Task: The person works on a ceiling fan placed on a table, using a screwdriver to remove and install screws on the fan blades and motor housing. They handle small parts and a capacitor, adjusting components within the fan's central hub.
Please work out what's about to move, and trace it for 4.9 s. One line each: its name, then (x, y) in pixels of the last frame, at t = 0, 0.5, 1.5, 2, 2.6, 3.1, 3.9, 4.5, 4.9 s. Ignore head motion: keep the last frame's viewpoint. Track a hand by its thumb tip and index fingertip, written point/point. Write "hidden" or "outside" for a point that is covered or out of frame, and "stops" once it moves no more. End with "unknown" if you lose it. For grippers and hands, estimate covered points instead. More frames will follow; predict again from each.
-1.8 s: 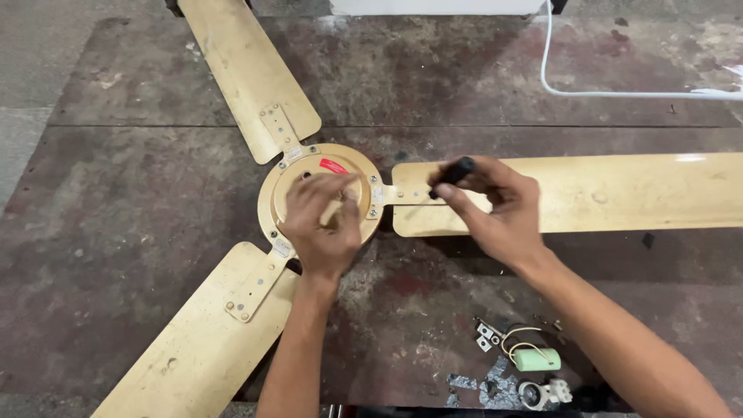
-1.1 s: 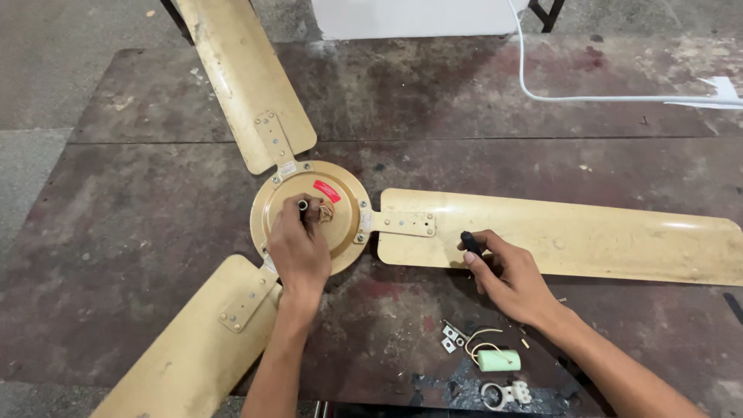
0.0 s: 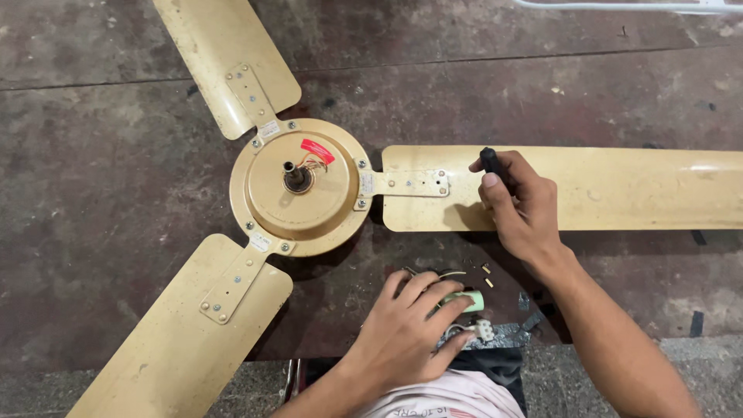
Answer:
cream three-blade ceiling fan: (301, 187) (301, 187) (301, 187) (301, 187) (295, 173) (308, 189) (297, 192) stops
black-handled screwdriver: (495, 168) (507, 166) (495, 173) (483, 167) (485, 152) (490, 144) (343, 172) (347, 168) (347, 189)
white plastic ring holder with terminal block: (470, 333) (476, 337) (291, 164) (263, 69) (288, 152) (315, 162) (300, 163) (300, 168) (303, 180)
left hand: (468, 339)/(469, 301) (471, 326)/(467, 295) (277, 179)/(266, 158) (254, 82)/(243, 76) (264, 160)/(275, 128) (303, 173)/(289, 146) (286, 180)/(284, 151) (285, 191)/(279, 149) (292, 196)/(285, 170)
right hand: (487, 173)/(478, 167) (504, 173)/(490, 166) (487, 178)/(478, 170) (473, 172)/(467, 159) (474, 155)/(480, 132) (478, 146)/(484, 119) (322, 181)/(307, 143) (324, 180)/(309, 143) (328, 203)/(316, 165)

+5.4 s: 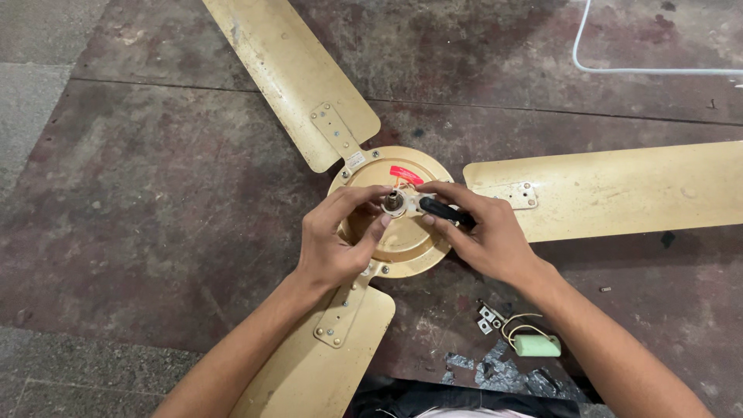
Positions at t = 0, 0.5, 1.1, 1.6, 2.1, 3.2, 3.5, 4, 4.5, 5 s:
cream three-blade ceiling fan: (394, 211) (394, 211) (394, 211) (394, 211) (394, 211) (394, 211) (394, 211) (394, 211) (412, 217) (424, 213)
black-handled screwdriver: (448, 212) (437, 210) (433, 208) (430, 204) (430, 201) (419, 204) (422, 202) (425, 205) (603, 254) (667, 270)
white plastic ring holder with terminal block: (402, 203) (396, 214) (390, 212) (388, 208) (394, 211) (391, 220) (404, 227) (409, 229) (421, 211) (426, 207)
left hand: (384, 220)/(383, 192) (394, 233)/(382, 211) (389, 222)/(376, 201) (387, 217)/(386, 190) (387, 213)/(389, 187) (382, 206)/(383, 190) (384, 202)/(388, 191) (398, 219)/(390, 191) (405, 214)/(393, 195) (404, 212)/(393, 195)
right hand: (428, 221)/(423, 186) (417, 217)/(416, 201) (410, 218)/(414, 192) (410, 211)/(418, 193) (410, 209)/(415, 190) (401, 214)/(401, 200) (406, 211)/(404, 193) (411, 214)/(409, 191) (579, 261)/(583, 260) (638, 265)/(647, 252)

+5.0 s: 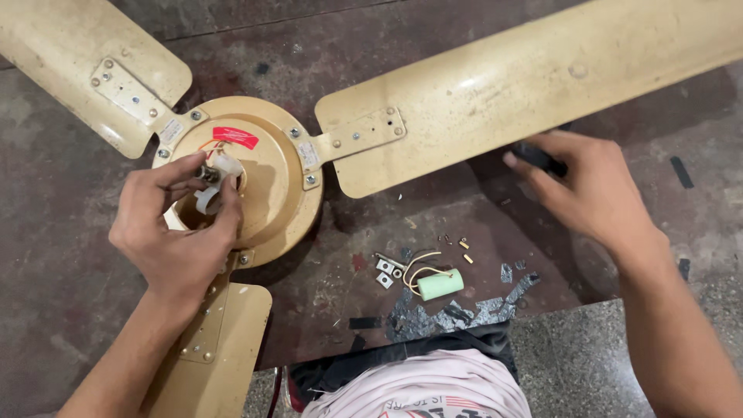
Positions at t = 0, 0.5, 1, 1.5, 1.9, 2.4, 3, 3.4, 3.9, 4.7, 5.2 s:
cream three-blade ceiling fan: (238, 180) (242, 177) (246, 177) (259, 182) (255, 180) (245, 162) (216, 185) (220, 199) stops
black-handled screwdriver: (541, 159) (547, 123) (541, 151) (554, 133) (564, 183) (564, 211) (557, 213) (545, 250) (556, 267) stops
white plastic ring holder with terminal block: (217, 180) (219, 174) (223, 177) (203, 189) stops
long metal bolt: (390, 260) (390, 260) (390, 260) (390, 260) (390, 260) (390, 260) (390, 260) (390, 260) (390, 260) (418, 277) (447, 300)
left hand: (226, 181)/(195, 164) (219, 169)/(185, 152) (225, 169)/(178, 150) (344, 166)/(361, 136) (318, 139)/(331, 125) (299, 125)/(323, 99) (306, 162)/(304, 144) (320, 262)/(329, 246) (408, 311)/(417, 283) (377, 324)/(400, 281) outside/(347, 377)
right hand: (512, 162)/(521, 142) (510, 120)/(537, 154) (520, 158)/(515, 138) (519, 123)/(524, 136) (555, 194)/(533, 164) (554, 216)/(548, 191) (543, 212)/(541, 196) (536, 255)/(525, 231) (534, 263)/(533, 245) (538, 248)/(544, 235) (535, 244)/(543, 233)

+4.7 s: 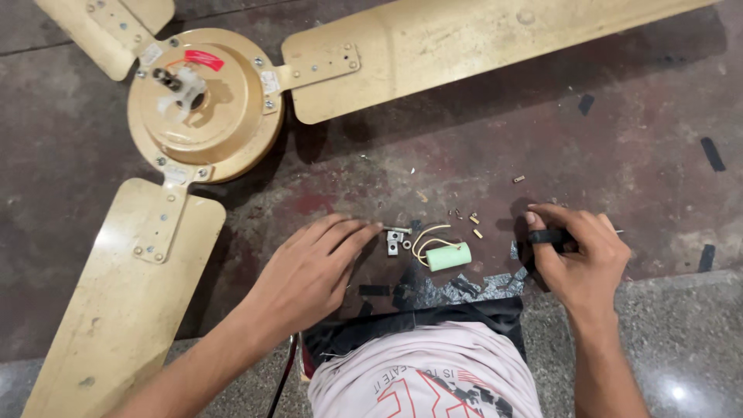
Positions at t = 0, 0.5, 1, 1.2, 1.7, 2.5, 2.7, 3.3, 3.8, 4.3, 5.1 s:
black-handled screwdriver: (555, 237) (552, 241) (555, 254) (560, 255) (554, 250) (546, 272) (556, 336) (576, 372) (577, 241) (539, 222) (533, 208)
left hand: (348, 264)/(373, 225) (337, 376)/(340, 339) (349, 363)/(334, 329) (325, 364)/(335, 342) (351, 274)/(355, 261) (366, 218)/(366, 202) (371, 216)/(372, 200) (386, 228)/(383, 209) (410, 222)/(405, 200) (411, 217)/(407, 208) (432, 324)/(432, 298)
right hand: (533, 219)/(539, 205) (532, 217)/(541, 205) (531, 224)/(536, 216) (532, 227)/(539, 218) (532, 218)/(538, 215) (528, 249)/(535, 236) (542, 307)/(547, 300) (559, 343)/(569, 333) (556, 216)/(567, 214) (519, 206)/(527, 195) (522, 215)/(516, 192)

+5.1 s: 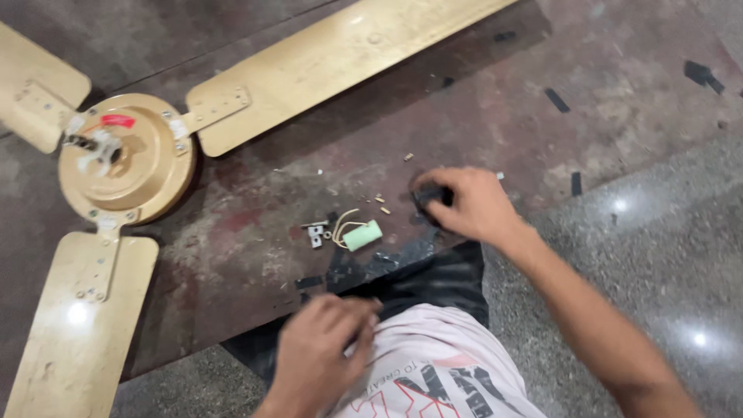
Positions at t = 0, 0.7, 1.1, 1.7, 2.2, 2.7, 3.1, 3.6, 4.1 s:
black-handled screwdriver: (435, 195) (435, 167) (418, 239) (395, 233) (377, 197) (348, 214) (321, 210) (321, 235) (313, 247)
green capacitor with wires: (362, 236) (362, 236) (362, 236) (332, 228) (316, 178) (296, 170) stops
long metal bolt: (315, 224) (315, 224) (315, 224) (284, 231) (284, 230) (289, 205) (248, 207) (253, 229) (245, 228)
small metal clamp plate: (316, 242) (316, 242) (316, 242) (316, 242) (293, 237) (271, 232) (253, 228) (261, 227) (268, 230)
left hand: (371, 321)/(368, 297) (336, 277)/(316, 231) (327, 270)/(312, 232) (314, 272)/(299, 239) (310, 263)/(302, 240) (311, 264)/(303, 242) (257, 239)/(253, 219) (260, 237)/(259, 225) (277, 243)/(261, 216)
right hand: (428, 204)/(418, 185) (424, 178)/(429, 158) (397, 250)/(391, 217) (388, 244)/(368, 210) (358, 196)/(350, 158) (322, 216)/(319, 194) (287, 214)/(283, 192) (291, 241)/(288, 220) (285, 238)/(275, 221)

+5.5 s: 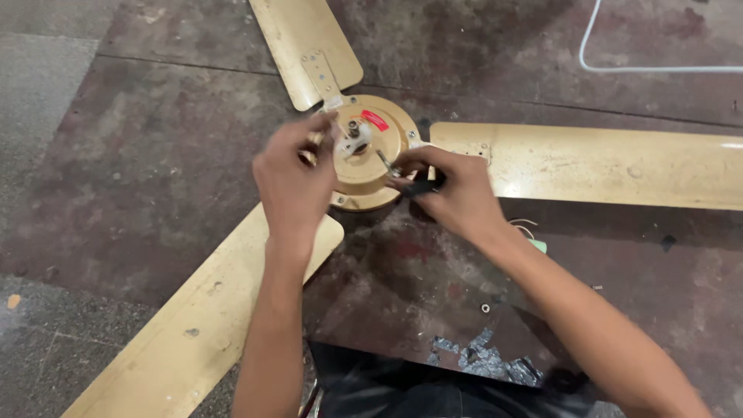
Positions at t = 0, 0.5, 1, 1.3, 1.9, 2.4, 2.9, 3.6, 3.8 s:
black-handled screwdriver: (423, 186) (392, 144) (388, 138) (390, 139) (390, 138) (393, 134) stops
white plastic ring holder with terminal block: (354, 140) (358, 140) (359, 138) (359, 138) (363, 142) (369, 139) (377, 140) stops
long metal bolt: (387, 164) (365, 131) (353, 115) (352, 117) (347, 131) (352, 130) (363, 141) stops
small metal clamp plate: (333, 121) (356, 107) hidden hidden hidden hidden hidden hidden hidden
left hand: (332, 134)/(327, 117) (359, 107)/(361, 99) (343, 111)/(338, 96) (341, 114)/(347, 104) (348, 135)/(348, 124) (363, 139)/(353, 122) (350, 147)/(349, 123) (352, 149)/(353, 136) (352, 140)/(354, 131)
right hand: (396, 183)/(400, 161) (369, 148)/(374, 121) (371, 145)/(370, 114) (373, 144)/(368, 114) (381, 146)/(365, 114) (391, 144)/(364, 108) (398, 144)/(366, 110) (388, 134)/(368, 108) (385, 134)/(367, 110)

